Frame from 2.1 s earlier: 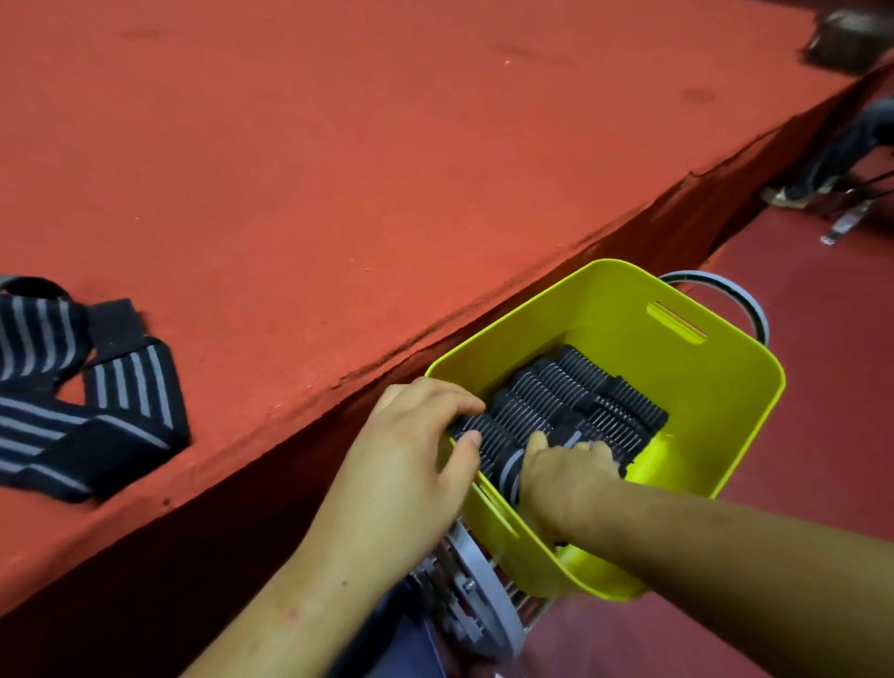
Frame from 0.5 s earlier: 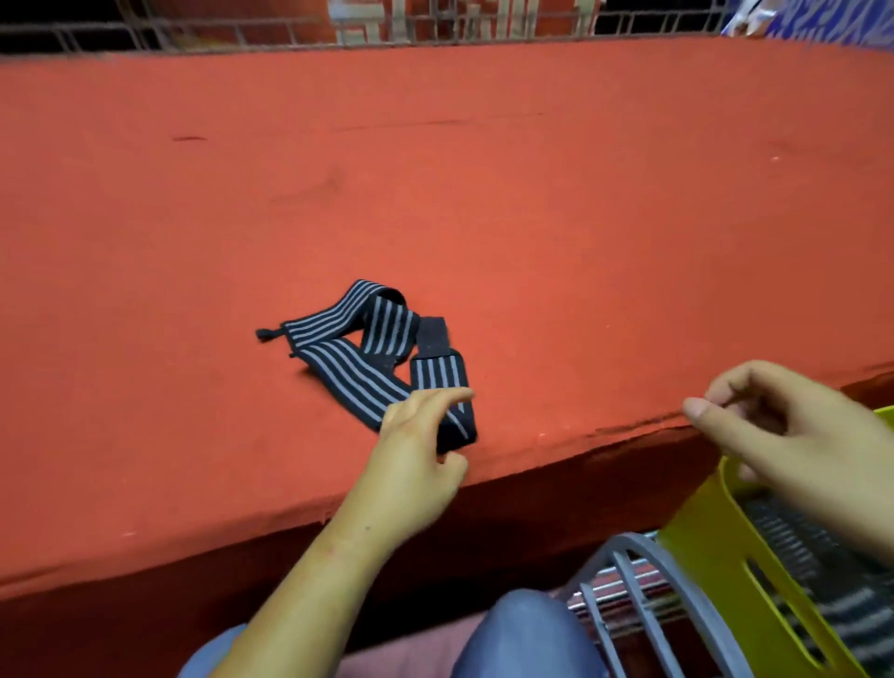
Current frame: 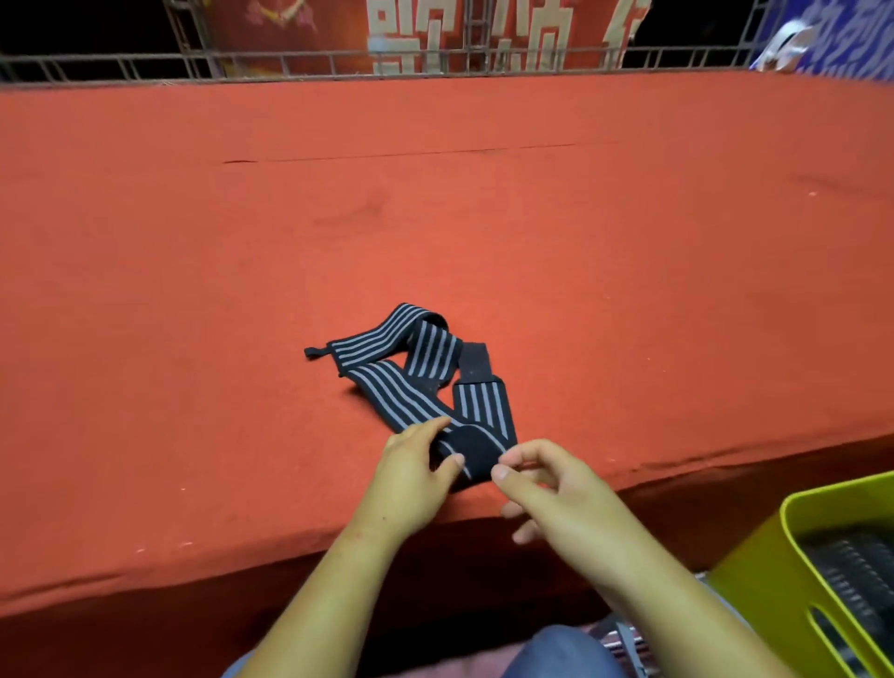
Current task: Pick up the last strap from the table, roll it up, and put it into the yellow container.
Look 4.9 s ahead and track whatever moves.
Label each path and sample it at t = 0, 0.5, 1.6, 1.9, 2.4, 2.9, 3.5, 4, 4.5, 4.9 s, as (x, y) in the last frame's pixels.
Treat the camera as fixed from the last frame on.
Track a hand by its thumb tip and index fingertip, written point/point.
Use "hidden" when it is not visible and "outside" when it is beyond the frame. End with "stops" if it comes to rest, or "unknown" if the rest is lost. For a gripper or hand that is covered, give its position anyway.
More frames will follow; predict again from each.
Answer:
black strap with grey stripes: (468, 445) (466, 470) (473, 603) (453, 613) (495, 610) (492, 604) (476, 650) (473, 656) (458, 631) (480, 614)
black strap with grey stripes: (416, 333) (416, 333) (436, 385) (442, 392) (397, 412) (371, 418) (352, 437) (352, 437) (352, 437) (378, 422)
left hand: (459, 456)/(449, 416) (439, 478)/(454, 465) (410, 486)/(394, 453) (408, 479)/(411, 469) (362, 457)/(359, 443) (342, 458)/(333, 453) (407, 519)/(438, 535) (366, 521)/(369, 451) (398, 517)/(399, 462) (345, 502)/(371, 455)
right hand: (495, 472)/(499, 471) (505, 412)/(505, 426) (497, 543)/(482, 539) (411, 548)/(413, 541) (499, 566)/(500, 565) (485, 542)/(503, 547) (457, 623)/(460, 614) (515, 534)/(492, 535) (476, 531)/(437, 526) (508, 525)/(463, 530)

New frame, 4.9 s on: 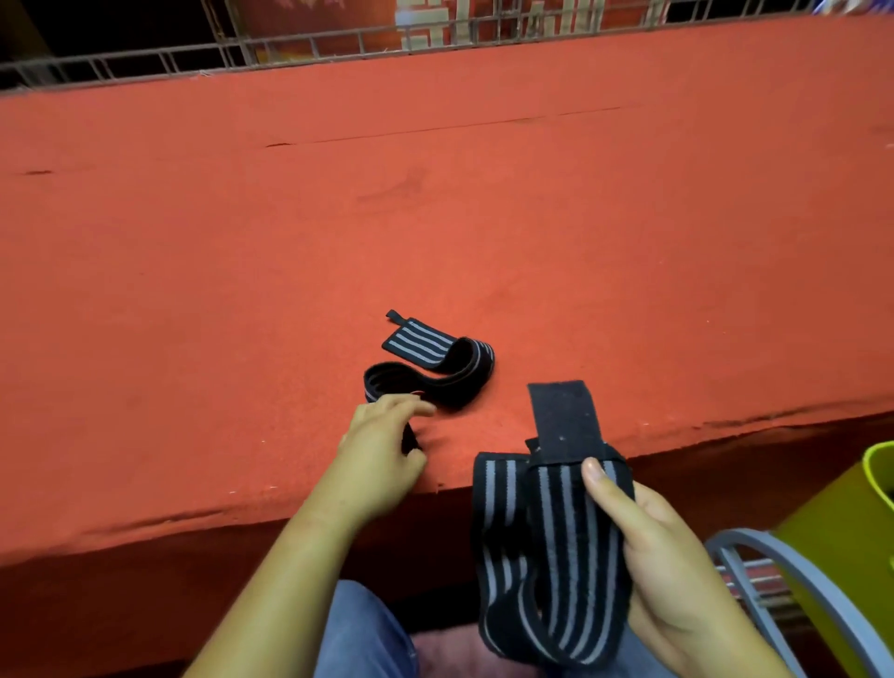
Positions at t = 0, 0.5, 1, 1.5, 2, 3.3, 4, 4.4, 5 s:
black strap with grey stripes: (552, 552) (558, 555) (559, 551) (556, 544) (541, 558) (548, 507) (526, 457) (527, 458) (528, 473)
black strap with grey stripes: (447, 375) (449, 376) (466, 400) (459, 420) (453, 422) (455, 420) (469, 483) (477, 495) (455, 441)
left hand: (414, 453)/(436, 410) (384, 434)/(399, 417) (412, 413)/(422, 414) (434, 430)/(453, 406) (444, 420)/(461, 398) (502, 453)/(498, 414) (476, 453)/(491, 452) (484, 459)/(497, 453) (438, 415)/(453, 401)
right hand: (584, 465)/(538, 471) (592, 464)/(547, 470) (592, 461)/(551, 467) (596, 451)/(548, 455) (560, 463)/(509, 465) (549, 456)/(520, 442) (569, 440)/(561, 399) (565, 438)/(541, 402) (559, 436)/(554, 454)

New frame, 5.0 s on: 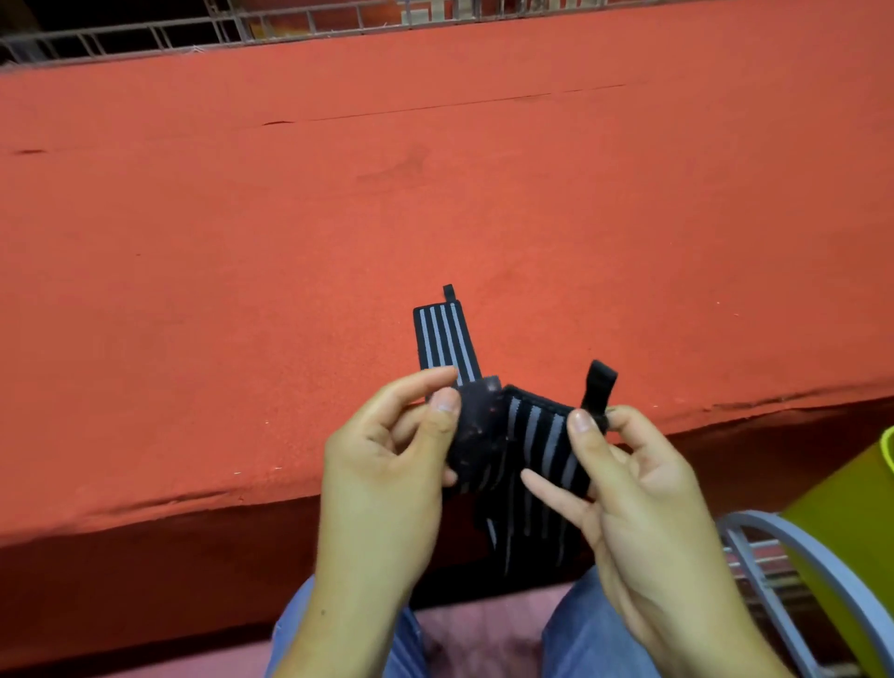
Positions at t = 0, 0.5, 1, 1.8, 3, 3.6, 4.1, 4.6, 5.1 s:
black strap with grey stripes: (542, 454) (548, 403) (544, 402) (526, 490) (529, 501) (542, 522) (550, 536) (557, 580) (526, 549)
black strap with grey stripes: (472, 419) (538, 455) (530, 465) (526, 461) (558, 501) (569, 519) (575, 529) (593, 566) (548, 533)
left hand: (450, 395)/(466, 380) (518, 462)/(540, 394) (554, 497)/(541, 413) (501, 419)/(514, 427) (545, 578)/(544, 532) unknown
right hand: (574, 417)/(569, 435) (588, 407)/(552, 405) (589, 405)/(556, 416) (560, 413)/(504, 402) (609, 404)/(563, 399) unknown

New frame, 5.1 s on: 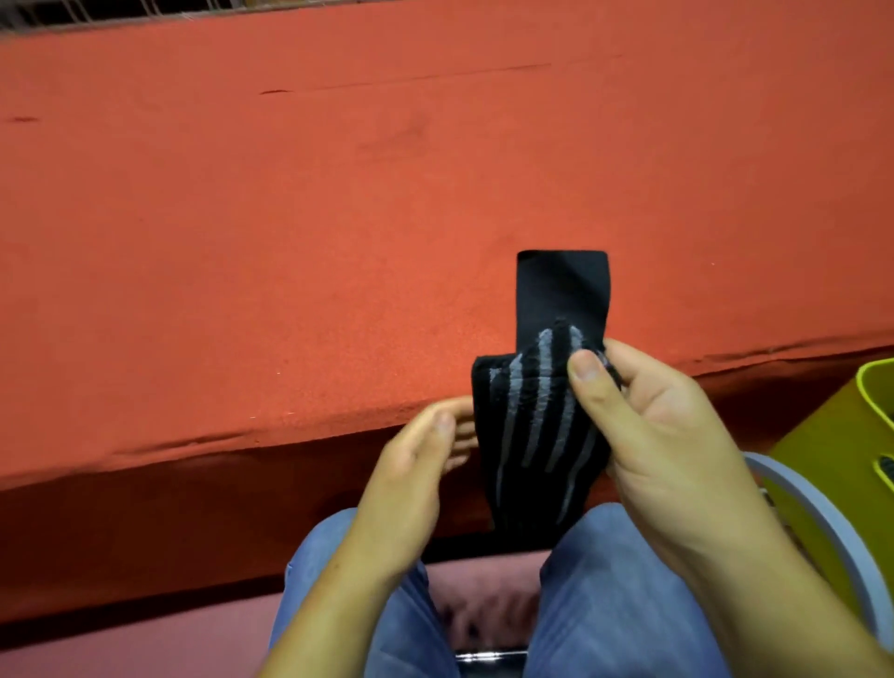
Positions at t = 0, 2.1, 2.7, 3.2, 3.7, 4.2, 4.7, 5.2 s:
black strap with grey stripes: (528, 440) (493, 438) (499, 454) (500, 448) (509, 455) (505, 453) (500, 438) (511, 441)
black strap with grey stripes: (548, 426) (488, 419) (486, 442) (490, 438) (500, 447) (502, 445) (494, 432) (506, 435)
left hand: (460, 406)/(495, 406) (491, 335)/(470, 344) (464, 341)/(466, 335) (462, 339)/(474, 310) (480, 350)/(498, 339) (500, 378)/(508, 352) (469, 349)/(477, 328) (477, 372)/(491, 342)
right hand: (579, 362)/(531, 357) (506, 386)/(460, 367) (497, 397)/(474, 412) (492, 379)/(478, 419) (512, 379)/(490, 410) (511, 372)/(482, 371) (502, 375)/(492, 415) (532, 364)/(487, 382)

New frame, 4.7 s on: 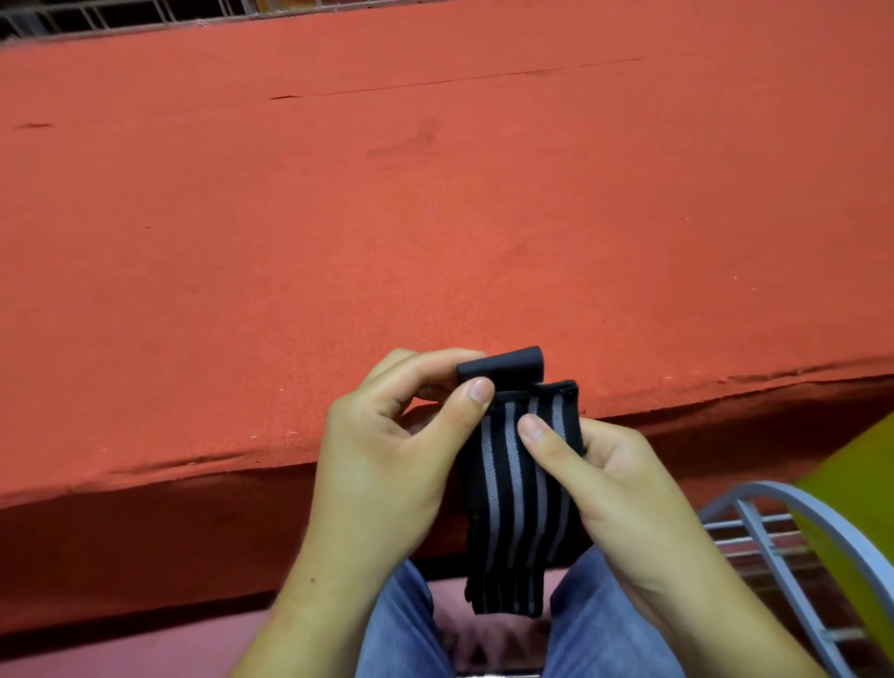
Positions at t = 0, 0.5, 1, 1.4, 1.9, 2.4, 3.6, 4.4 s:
black strap with grey stripes: (517, 482) (528, 486) (525, 472) (529, 466) (522, 466) (518, 498) (500, 633) (482, 613)
black strap with grey stripes: (510, 475) (523, 480) (523, 463) (527, 459) (521, 459) (518, 491) (500, 624) (483, 603)
left hand: (483, 385)/(492, 362) (491, 408)/(508, 381) (495, 432)/(526, 420) (499, 434)/(485, 351) (499, 429)/(506, 377) (481, 440)/(489, 402) (479, 588)/(478, 532) (451, 561)/(452, 518)
right hand: (518, 411)/(507, 451) (552, 400)/(501, 415) (539, 406)/(499, 402) (536, 418)/(512, 394) (529, 405)/(501, 426) (563, 426)/(482, 450) (512, 568)/(486, 535) (494, 576)/(469, 572)

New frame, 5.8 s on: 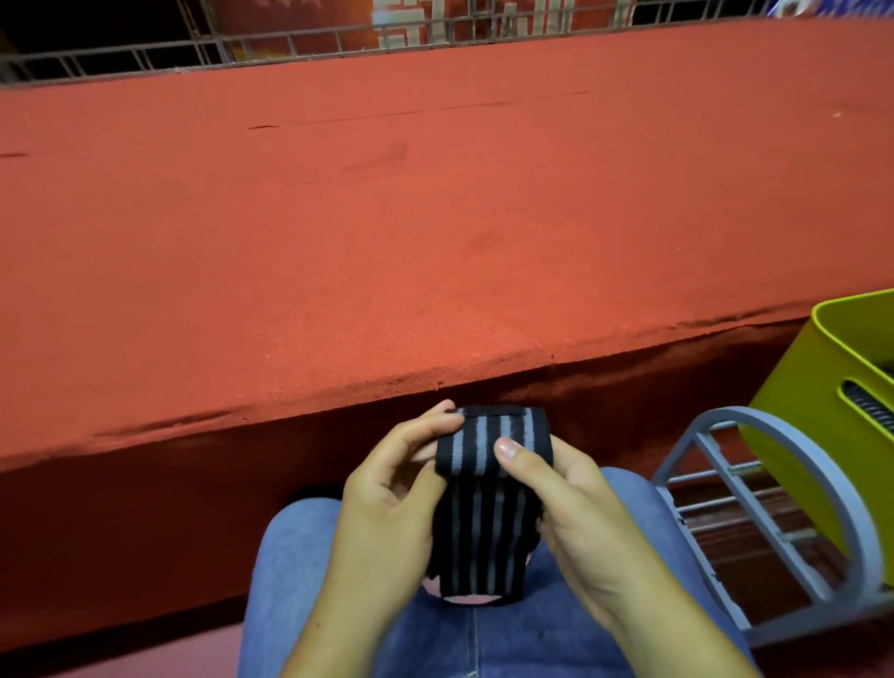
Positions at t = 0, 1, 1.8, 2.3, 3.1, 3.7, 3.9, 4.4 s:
left hand: (450, 458)/(469, 425) (478, 465)/(478, 431) (463, 460)/(450, 415) (476, 478)/(477, 437) (480, 471)/(446, 398) (481, 467)/(470, 425) (475, 464)/(462, 417) (473, 474)/(461, 411)
right hand: (486, 444)/(472, 431) (492, 458)/(480, 431) (487, 445)/(459, 458) (515, 437)/(480, 434) (490, 458)/(498, 391) (491, 450)/(482, 430) (497, 447)/(476, 433) (511, 435)/(472, 436)

